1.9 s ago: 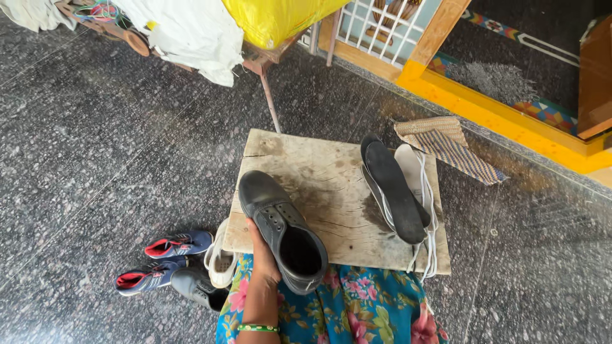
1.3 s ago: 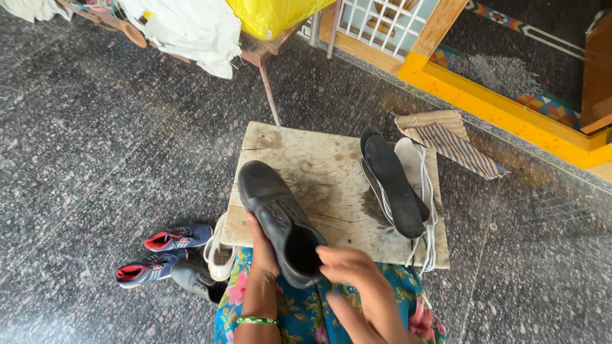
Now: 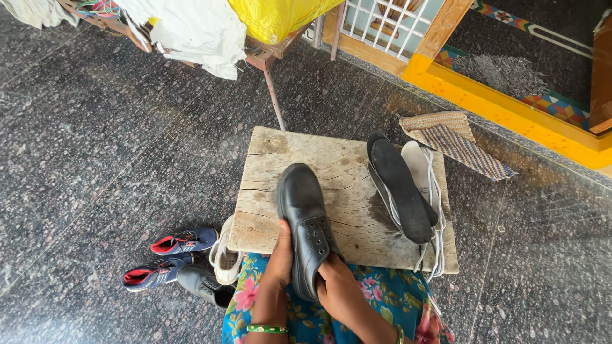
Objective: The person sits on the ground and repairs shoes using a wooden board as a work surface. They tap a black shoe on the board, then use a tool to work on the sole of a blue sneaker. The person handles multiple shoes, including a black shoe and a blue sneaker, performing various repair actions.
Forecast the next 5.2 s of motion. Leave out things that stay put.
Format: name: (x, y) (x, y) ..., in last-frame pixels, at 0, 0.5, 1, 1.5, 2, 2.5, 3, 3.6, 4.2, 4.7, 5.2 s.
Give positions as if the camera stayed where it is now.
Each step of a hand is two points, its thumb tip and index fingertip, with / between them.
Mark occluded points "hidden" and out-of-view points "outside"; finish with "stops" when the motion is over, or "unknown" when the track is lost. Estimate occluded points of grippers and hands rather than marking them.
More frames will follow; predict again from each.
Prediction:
black leather shoe: (306, 228) (309, 230) (309, 230) (305, 229) (314, 231) (327, 231) (330, 232) (325, 180) (320, 221) (386, 256) (189, 210)
left hand: (280, 222)/(309, 222) (283, 222)/(311, 224) (282, 221)/(306, 220) (280, 220)/(312, 222) (291, 236)/(314, 229) (300, 227)/(319, 226) (297, 232)/(322, 226) (320, 226)/(307, 200) (298, 248)/(300, 202) (334, 287)/(315, 235) (190, 265)/(148, 256)
right hand: (319, 279)/(310, 255) (319, 284)/(310, 269) (333, 255)/(333, 255) (325, 265)/(323, 260) (348, 253)/(329, 238) (354, 241)/(339, 233) (347, 253)/(333, 234) (344, 187)/(331, 186) (363, 221)/(333, 215) (370, 229)/(348, 225) (304, 257)/(305, 229)

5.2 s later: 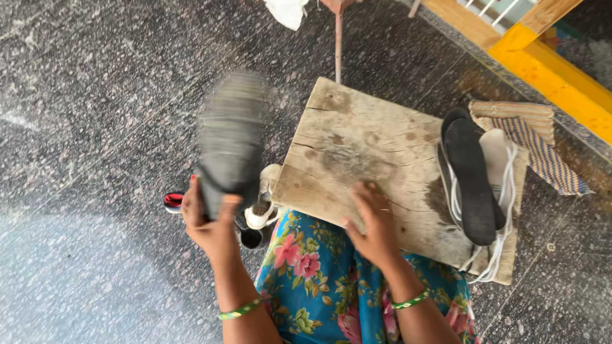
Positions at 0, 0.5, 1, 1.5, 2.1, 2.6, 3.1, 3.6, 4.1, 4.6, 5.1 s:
black leather shoe: (230, 146) (230, 256) (202, 241) stops
blue sneaker with red lining: (220, 174) (220, 174) (220, 174) (220, 174) (220, 174) (221, 173) (224, 146) (304, 102) (360, 192) (371, 180) (367, 180)
left hand: (238, 200)/(198, 182) (216, 261)/(242, 250) (213, 259)/(231, 253) (213, 231)/(224, 227) (235, 185)/(227, 183) (229, 186)/(223, 183) (218, 161)/(214, 162) (295, 145)/(291, 140) (349, 186)/(345, 158) (354, 195)/(364, 169) (343, 176)/(346, 180)
right hand: (346, 218)/(354, 190) (305, 213)/(315, 177) (376, 174)/(408, 154) (291, 163)/(296, 136) (275, 135)/(284, 123) (281, 132)/(290, 124) (288, 126)/(294, 117) (334, 147)/(341, 124) (380, 192)/(389, 171) (375, 195)/(377, 173) (371, 192)/(376, 180)

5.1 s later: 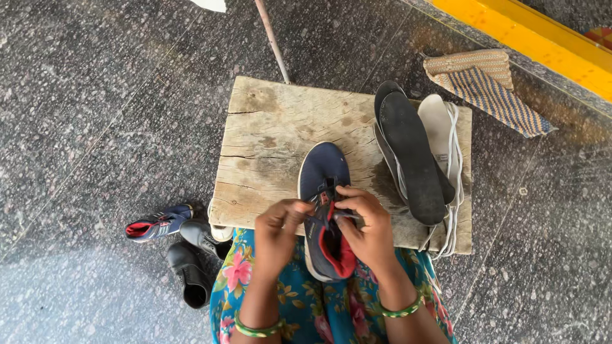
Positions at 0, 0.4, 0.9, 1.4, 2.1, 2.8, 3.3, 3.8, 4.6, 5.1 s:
left hand: (303, 208)/(309, 209) (237, 205)/(233, 175) (323, 224)/(322, 202) (314, 210)/(328, 210) (320, 230)/(300, 204) (324, 223)/(323, 210) (323, 220)/(322, 207) (317, 213)/(316, 205) (319, 210)/(317, 205) (321, 210)/(319, 203)
right hand: (336, 216)/(338, 205) (336, 227)/(336, 219) (346, 222)/(349, 214) (376, 209)/(366, 206) (339, 223)/(342, 215) (332, 235)/(350, 225) (345, 220)/(360, 218) (360, 230)/(364, 221) (355, 259)/(363, 257) (330, 222)/(337, 207)

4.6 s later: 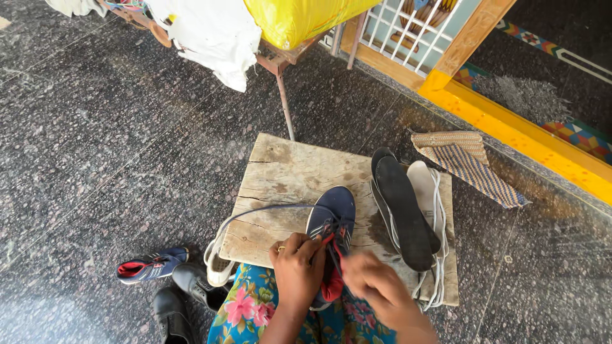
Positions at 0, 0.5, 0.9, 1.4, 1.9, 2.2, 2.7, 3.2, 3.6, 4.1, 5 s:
blue sneaker with red lining: (330, 239) (329, 237) (329, 238) (326, 238) (325, 231) (326, 233) (336, 243) (338, 252) stops
left hand: (322, 245)/(320, 241) (324, 246)/(323, 239) (322, 242)/(321, 238) (322, 245)/(320, 225) (320, 245)/(322, 225) (323, 244)/(324, 233) (327, 256)/(331, 245) (325, 260)/(329, 251) (326, 252)/(327, 248) (320, 259)/(334, 254) (337, 263)/(345, 252)
right hand: (353, 292)/(361, 290) (331, 257)/(339, 244) (354, 283)/(355, 281) (365, 283)/(374, 283) (329, 257)/(332, 240) (332, 248)/(334, 242) (368, 246)/(367, 237) (341, 271)/(349, 246) (336, 283)/(351, 249) (339, 281)/(356, 252) (339, 283)/(348, 252)

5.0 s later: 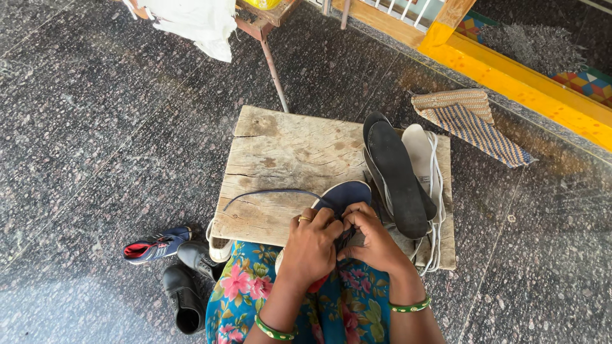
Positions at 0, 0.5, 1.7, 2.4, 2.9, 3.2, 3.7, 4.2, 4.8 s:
left hand: (332, 239)/(340, 227) (318, 241)/(331, 227) (324, 244)/(335, 237) stops
right hand: (337, 258)/(344, 227) (344, 225)/(347, 224) (358, 230)/(345, 222) (359, 221)/(346, 218) (353, 211)/(352, 207) (352, 226)/(343, 225) (362, 217)/(360, 207) (387, 202)/(387, 202) (369, 223)/(359, 220)

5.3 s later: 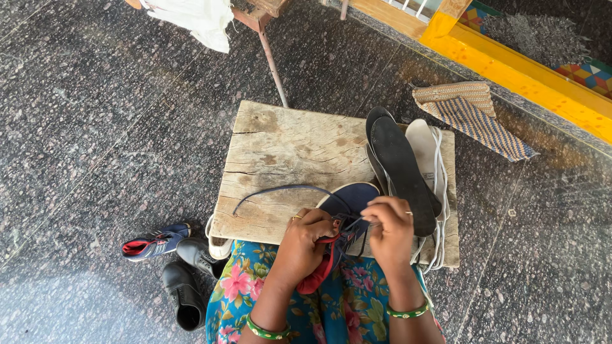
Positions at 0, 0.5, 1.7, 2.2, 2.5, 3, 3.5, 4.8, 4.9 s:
blue sneaker with red lining: (336, 230) (336, 232) (336, 230) (336, 231) (336, 231) (337, 230) (336, 240) (326, 222) (326, 221)
left hand: (320, 240)/(332, 234) (322, 240)/(332, 236) (319, 240)/(332, 236) (319, 241)/(332, 235) (318, 242)/(331, 235) (322, 241)/(334, 236) (320, 245)/(328, 240) (310, 232)/(317, 218) (308, 231)/(317, 217)
right hand: (379, 216)/(365, 211) (404, 207)/(405, 198) (439, 206)/(437, 199) (358, 223)/(348, 221) (370, 221)/(360, 214) (394, 216)/(385, 208) (429, 210)/(429, 208) (342, 241)/(346, 217) (345, 242)/(348, 221)

